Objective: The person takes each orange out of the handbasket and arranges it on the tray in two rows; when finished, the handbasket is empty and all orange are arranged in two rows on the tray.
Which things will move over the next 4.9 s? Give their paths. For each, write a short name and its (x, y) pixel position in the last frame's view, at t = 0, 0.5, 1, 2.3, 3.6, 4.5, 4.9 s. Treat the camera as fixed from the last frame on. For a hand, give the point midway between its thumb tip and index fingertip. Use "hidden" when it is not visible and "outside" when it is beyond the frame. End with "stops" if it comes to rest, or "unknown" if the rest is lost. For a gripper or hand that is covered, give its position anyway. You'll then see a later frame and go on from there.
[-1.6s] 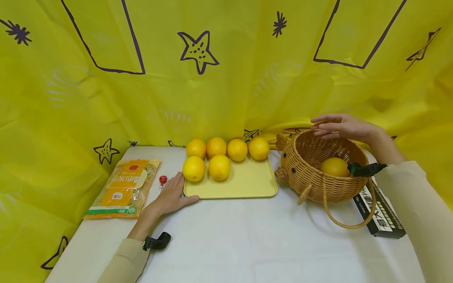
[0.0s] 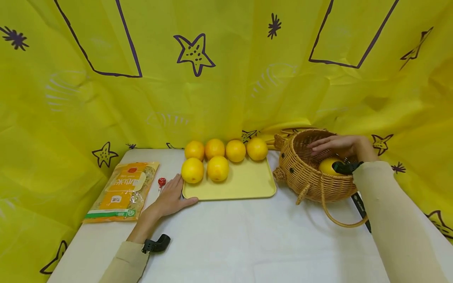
orange: (331, 167) (331, 167) (326, 168) (321, 168) (322, 139) (295, 132) (279, 145)
right hand: (316, 148) (315, 153) (316, 161) (316, 164) (327, 130) (308, 123) (290, 137)

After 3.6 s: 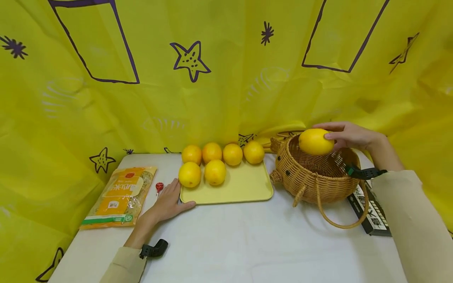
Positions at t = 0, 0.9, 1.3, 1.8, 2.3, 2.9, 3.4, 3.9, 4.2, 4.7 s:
orange: (316, 141) (289, 135) (274, 148) (257, 157) (255, 160) (253, 165) (245, 170) (240, 171) (237, 171) (235, 172)
right hand: (321, 133) (302, 126) (285, 139) (267, 149) (264, 153) (259, 156) (250, 162) (245, 163) stops

